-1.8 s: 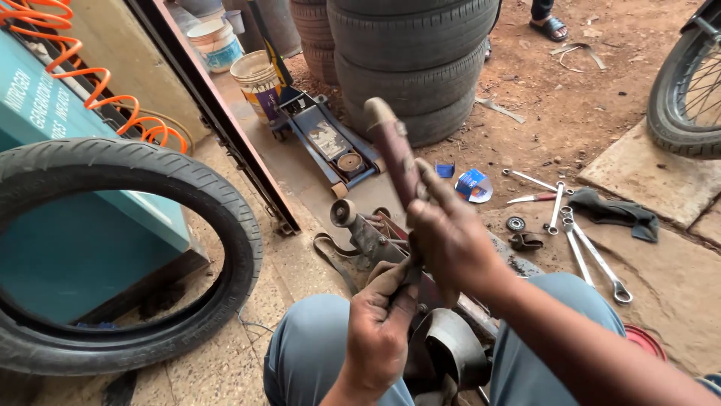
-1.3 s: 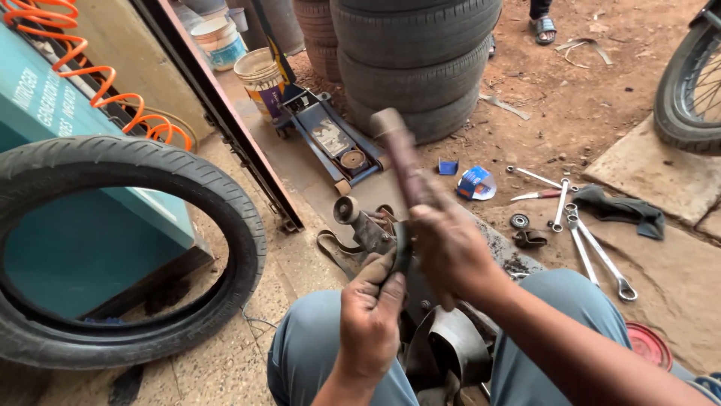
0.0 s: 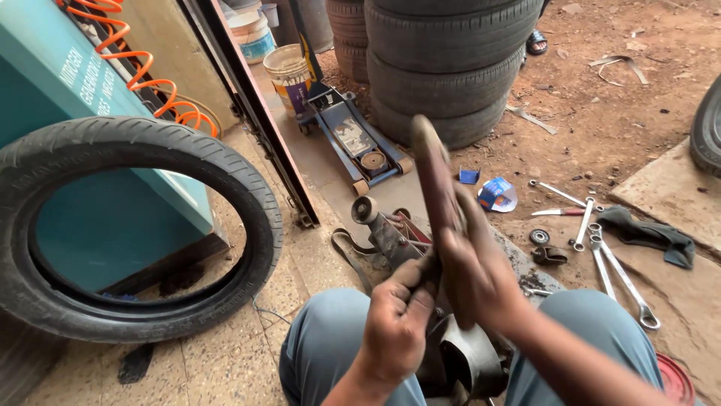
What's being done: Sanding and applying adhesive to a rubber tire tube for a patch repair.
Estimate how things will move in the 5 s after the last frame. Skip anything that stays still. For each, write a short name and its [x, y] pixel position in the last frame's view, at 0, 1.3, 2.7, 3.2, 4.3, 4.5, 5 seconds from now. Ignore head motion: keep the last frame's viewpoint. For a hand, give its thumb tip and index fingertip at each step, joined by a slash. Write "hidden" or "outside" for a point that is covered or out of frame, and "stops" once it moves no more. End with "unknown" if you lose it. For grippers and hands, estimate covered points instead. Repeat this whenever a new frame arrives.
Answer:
wooden stick wrapped in maroon sandpaper: [444, 212] [448, 269] [438, 242] [423, 210] [509, 243] [452, 235] [435, 207]
long black rubber tube strip: [431, 275] [424, 288] [418, 278] [419, 280] [416, 262] [433, 280] [429, 279]
left hand: [435, 285]/[449, 256] [433, 296]/[443, 255] [426, 288]/[440, 269] [427, 291]/[439, 275] [421, 290]/[429, 253] [438, 306]/[447, 263] [432, 299]/[444, 256]
right hand: [450, 236]/[453, 187] [460, 319]/[469, 253] [445, 288]/[453, 228] [435, 248]/[439, 186] [477, 357]/[482, 307] [457, 278]/[465, 217] [446, 238]/[449, 185]

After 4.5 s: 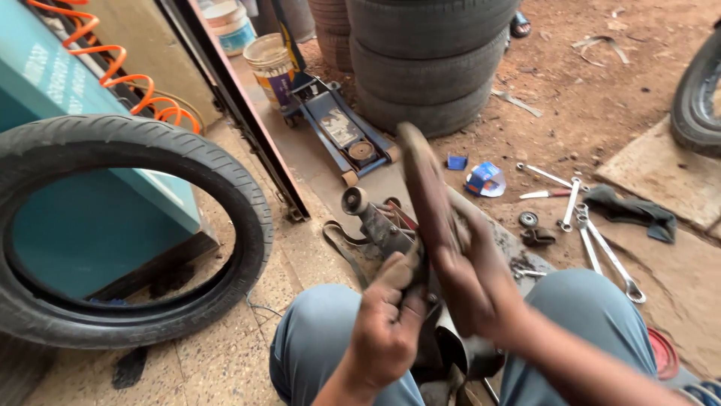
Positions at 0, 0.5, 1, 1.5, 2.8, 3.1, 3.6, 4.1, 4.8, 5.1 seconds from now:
wooden stick wrapped in maroon sandpaper: [436, 219] [418, 193] [416, 184] [418, 179] [414, 192] [453, 298] [452, 280] [439, 239] [413, 214] [493, 229]
long black rubber tube strip: [419, 264] [415, 263] [411, 249] [406, 243] [415, 261] [418, 278] [424, 276] [419, 271] [400, 249] [400, 242]
left hand: [425, 289]/[432, 247] [419, 282]/[429, 240] [409, 270]/[418, 245] [409, 270]/[421, 252] [419, 278]/[431, 261] [427, 286]/[434, 239] [432, 293]/[438, 242] [426, 292]/[434, 243] [406, 265]/[412, 231] [403, 266]/[413, 243]
right hand: [443, 261]/[447, 200] [430, 223]/[430, 170] [442, 222]/[436, 179] [435, 235]/[438, 191] [425, 219]/[428, 168] [472, 301]/[480, 250] [456, 307]/[467, 254] [445, 281]/[454, 239] [426, 239]/[418, 191] [502, 269]/[508, 208]

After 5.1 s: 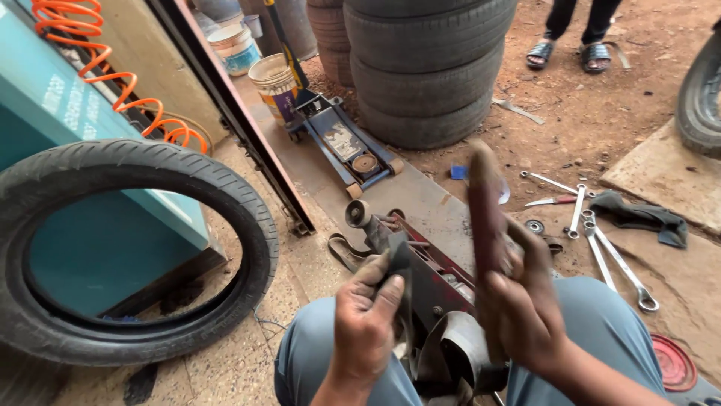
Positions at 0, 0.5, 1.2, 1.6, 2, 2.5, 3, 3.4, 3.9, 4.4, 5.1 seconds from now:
wooden stick wrapped in maroon sandpaper: [488, 242] [489, 253] [432, 231] [443, 265] [451, 291] [444, 273] [442, 239] [445, 286] [435, 250] [432, 225] [499, 255]
long black rubber tube strip: [398, 257] [407, 269] [420, 286] [423, 289] [424, 291] [419, 291] [424, 289] [419, 290] [415, 277] [421, 282] [424, 277]
left hand: [401, 280]/[410, 258] [409, 286]/[420, 261] [425, 300]/[430, 253] [429, 307]/[435, 258] [429, 305]/[440, 264] [425, 303]/[435, 263] [425, 306]/[436, 260] [424, 304]/[431, 258] stops
right hand: [498, 282]/[502, 221] [493, 283]/[500, 232] [440, 257]/[444, 213] [454, 298]/[457, 245] [460, 323]/[467, 268] [453, 307]/[458, 250] [452, 279]/[455, 236] [454, 274]/[455, 228] [446, 265]/[445, 225] [448, 261]/[449, 219] [499, 278]/[502, 234]

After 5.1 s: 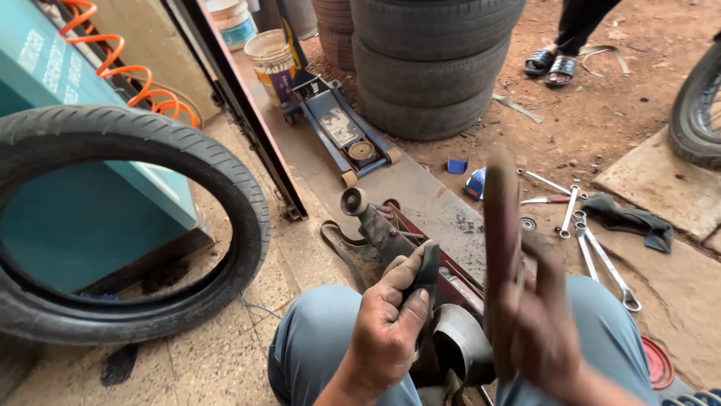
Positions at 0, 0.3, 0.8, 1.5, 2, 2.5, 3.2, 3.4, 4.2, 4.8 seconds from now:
wooden stick wrapped in maroon sandpaper: [502, 250] [425, 204] [415, 212] [452, 303] [445, 284] [444, 254] [486, 212] [456, 279] [488, 256] [444, 261]
long black rubber tube strip: [427, 271] [425, 270] [413, 267] [412, 286] [410, 288] [417, 278] [428, 266] [428, 281] [421, 266] [417, 276]
left hand: [428, 294]/[438, 250] [427, 291]/[433, 243] [420, 278]/[430, 251] [426, 289]/[436, 263] [426, 291]/[438, 261] [429, 292]/[440, 254] [429, 288]/[439, 249] [436, 295]/[443, 247] [423, 286]/[431, 246] [425, 292]/[434, 244]
right hand: [503, 275]/[506, 229] [447, 230]/[446, 193] [442, 258]/[445, 207] [461, 339]/[462, 290] [455, 315]/[463, 262] [455, 292]/[466, 237] [467, 244]/[473, 208] [467, 313]/[477, 257] [473, 274]/[486, 223] [457, 301]/[473, 241]

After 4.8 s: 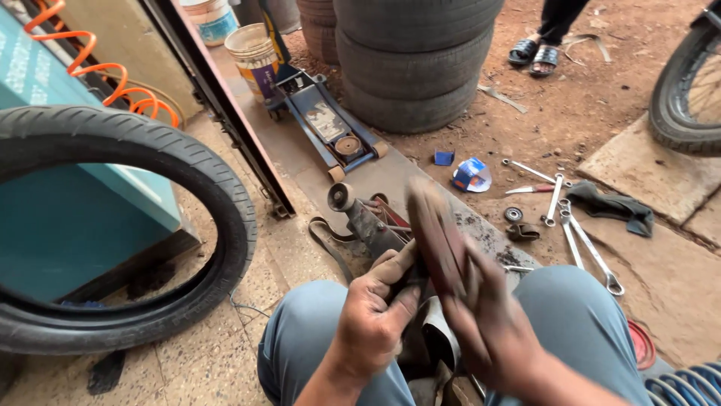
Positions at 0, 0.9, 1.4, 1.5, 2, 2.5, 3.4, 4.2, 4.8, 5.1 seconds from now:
wooden stick wrapped in maroon sandpaper: [442, 257] [455, 263] [445, 225] [440, 187] [454, 190] [489, 227] [459, 208] [441, 250] [437, 192] [449, 284]
long black rubber tube strip: [413, 273] [424, 280] [427, 272] [431, 268] [427, 269] [422, 267] [423, 269] [418, 290] [430, 262] [419, 297]
left hand: [422, 289]/[432, 240] [429, 300]/[441, 250] [430, 298]/[446, 251] [427, 296]/[440, 246] [426, 297]/[439, 249] [422, 294]/[432, 247] [426, 291]/[427, 245] [432, 293]/[440, 288] [429, 293]/[439, 279] [430, 297]/[442, 278]
right hand: [454, 299]/[472, 238] [462, 296]/[471, 239] [457, 271]/[462, 217] [456, 230]/[461, 183] [464, 242]/[479, 188] [474, 274]/[484, 218] [453, 232]/[454, 182] [441, 295]/[449, 229] [462, 268]/[461, 209] [459, 318]/[467, 260]

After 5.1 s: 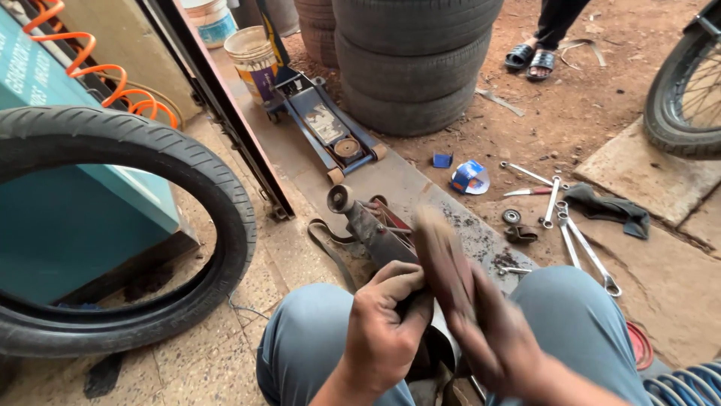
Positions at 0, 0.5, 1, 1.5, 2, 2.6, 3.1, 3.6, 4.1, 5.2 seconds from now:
wooden stick wrapped in maroon sandpaper: [449, 282] [432, 238] [420, 214] [427, 190] [445, 180] [444, 228] [360, 314] [556, 217] [438, 200] [476, 242]
long black rubber tube strip: [419, 295] [415, 289] [418, 278] [431, 280] [433, 270] [337, 265] [209, 255] [318, 299] [429, 266] [445, 290]
left hand: [431, 296]/[443, 277] [429, 299]/[439, 260] [430, 298]/[434, 245] [436, 303]/[441, 250] [433, 302]/[440, 252] [357, 288]/[365, 264] [154, 220]/[159, 217] unknown
right hand: [460, 317]/[467, 257] [442, 280]/[448, 224] [434, 257]/[443, 207] [441, 230]/[448, 184] [449, 235]/[457, 188] [447, 263]/[445, 238] [387, 342]/[351, 305] [574, 261]/[545, 230] [465, 268]/[433, 221] [535, 303]/[466, 229]

